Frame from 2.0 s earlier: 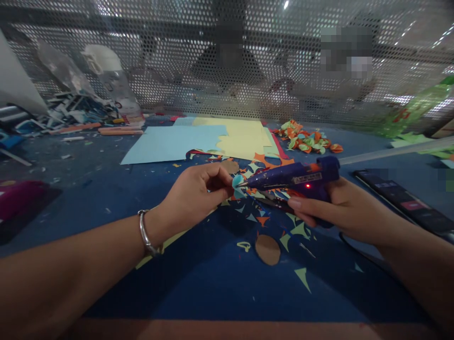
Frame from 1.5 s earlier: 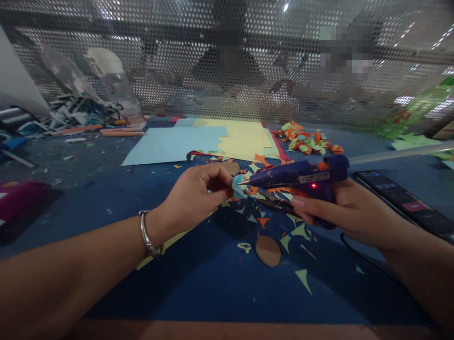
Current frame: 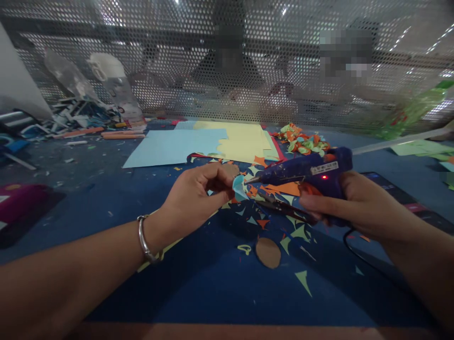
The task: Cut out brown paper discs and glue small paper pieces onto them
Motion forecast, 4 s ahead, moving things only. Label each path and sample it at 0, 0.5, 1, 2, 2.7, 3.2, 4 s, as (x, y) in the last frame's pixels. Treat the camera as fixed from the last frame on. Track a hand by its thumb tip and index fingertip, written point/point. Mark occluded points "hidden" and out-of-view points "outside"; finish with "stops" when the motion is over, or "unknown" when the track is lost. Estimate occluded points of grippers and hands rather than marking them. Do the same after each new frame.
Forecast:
blue hot glue gun: (316, 171) (315, 180) (314, 181) (312, 181) (299, 168) (296, 172) (288, 177)
small folded light blue paper piece: (240, 187) (242, 189) (242, 190) (241, 189) (233, 177) (238, 183) (241, 187)
left hand: (233, 194)/(233, 192) (232, 198)/(234, 196) (232, 198)/(234, 197) (227, 197)/(233, 197) (234, 183)/(227, 181) (237, 188)/(229, 188) (238, 193)/(231, 191)
right hand: (294, 201)/(318, 216) (292, 203)/(313, 217) (291, 204)/(309, 217) (293, 200)/(298, 210) (294, 178)/(311, 196) (291, 175)/(302, 196) (257, 244)/(255, 240)

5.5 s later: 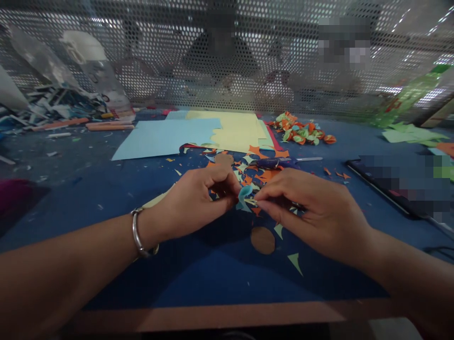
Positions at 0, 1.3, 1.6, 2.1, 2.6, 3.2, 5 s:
small folded light blue paper piece: (245, 195) (249, 194) (250, 195) (248, 196) (247, 184) (252, 181) (261, 164)
small pale green paper loop: (252, 201) (253, 195) (253, 196) (251, 199) (252, 185) (258, 178) (271, 161)
left hand: (231, 198)/(237, 199) (233, 201)/(239, 204) (231, 202)/(240, 205) (231, 205)/(239, 207) (233, 197)/(237, 195) (243, 184)/(237, 191) unknown
right hand: (264, 203)/(259, 207) (257, 198)/(255, 197) (257, 202)/(255, 199) (257, 203)/(256, 205) (258, 197)/(257, 187) (267, 191)/(263, 195) (278, 176)/(273, 179)

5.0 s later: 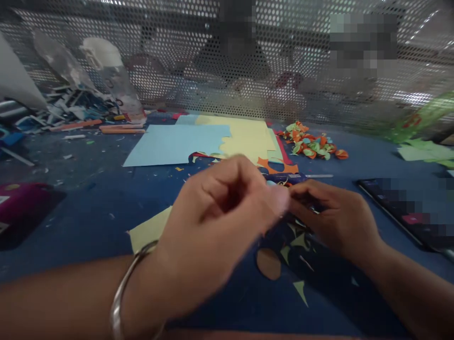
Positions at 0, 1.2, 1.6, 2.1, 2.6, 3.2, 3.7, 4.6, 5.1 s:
small folded light blue paper piece: (272, 184) (278, 195) (279, 196) (283, 199) (283, 200) (282, 198) (279, 200) (340, 148) (329, 131)
small pale green paper loop: (283, 184) (282, 194) (283, 194) (283, 195) (285, 199) (281, 198) (278, 199) hidden hidden
right hand: (289, 200)/(284, 201) (292, 203)/(287, 209) (292, 203)/(288, 208) (293, 204)/(288, 209) (291, 205)/(286, 210) (290, 208)/(287, 213) (286, 211)/(285, 217) (310, 166)/(309, 170) (320, 136)/(323, 136)

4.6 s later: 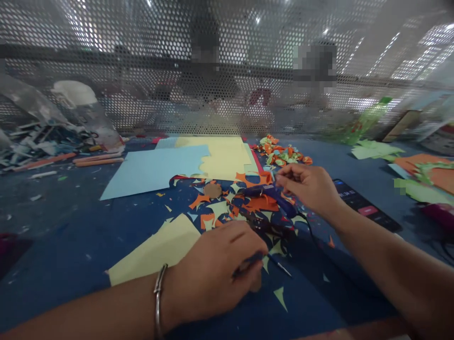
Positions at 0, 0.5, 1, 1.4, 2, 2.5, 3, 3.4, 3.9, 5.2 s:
small folded light blue paper piece: (274, 176) (285, 149) (285, 149) hidden hidden hidden hidden hidden hidden hidden
brown cardboard disc: (213, 190) (213, 190) (213, 190) (213, 190) (213, 190) (212, 191) (247, 223) (248, 231) (259, 215) (266, 208)
large light blue paper sheet: (154, 170) (154, 170) (154, 170) (154, 170) (154, 170) (154, 170) (154, 170) (158, 166) (204, 158) (188, 164)
left hand: (256, 261)/(261, 259) (265, 279)/(258, 282) (264, 288)/(256, 289) (256, 281)/(254, 288) (175, 236)/(170, 224) (211, 193)/(205, 188) (240, 226)/(237, 224) (167, 185)/(168, 170) (178, 174)/(194, 158) (187, 214)/(222, 217)
right hand: (276, 178)/(277, 181) (286, 148)/(289, 147) unknown

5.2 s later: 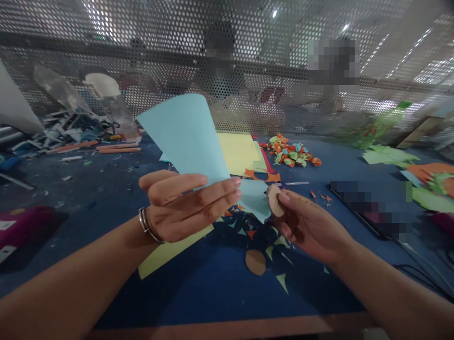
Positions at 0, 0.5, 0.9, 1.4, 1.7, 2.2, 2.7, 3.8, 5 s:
brown cardboard disc: (275, 200) (275, 201) (264, 201) (260, 192) (243, 195) (244, 197) (242, 196) (238, 193) (227, 185)
large light blue paper sheet: (206, 156) (207, 157) (208, 158) (227, 168) (228, 169) (228, 171) (231, 172) (227, 174) (221, 174)
right hand: (276, 193)/(282, 210) (280, 195)/(283, 212) (268, 196)/(268, 210) (263, 191)/(263, 201) (245, 192)/(250, 191) (245, 193)/(251, 192) (240, 212)/(243, 184) (245, 206)/(251, 186) (275, 218)/(281, 225)

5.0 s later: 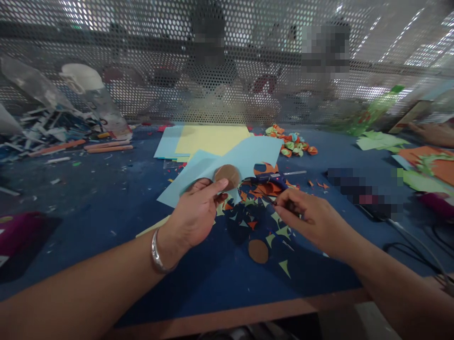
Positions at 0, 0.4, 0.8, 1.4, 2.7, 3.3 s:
brown cardboard disc: (227, 178) (230, 181) (236, 184) (239, 185) stops
large light blue paper sheet: (220, 167) (220, 167) (220, 169) (222, 169) (229, 169) (233, 166)
small dark scissors: (275, 203) (268, 199) (257, 193) (259, 191) (263, 190) (265, 194)
left hand: (230, 178)/(217, 188) (232, 181)/(222, 187) (241, 185)/(235, 189) (244, 187)/(239, 189) (248, 187)/(235, 197) (244, 185)/(229, 198)
right hand: (275, 209)/(281, 215) (268, 203)/(263, 196) (258, 196)/(261, 208) (260, 196)/(265, 211) (264, 195)/(269, 208) (272, 203)/(274, 216)

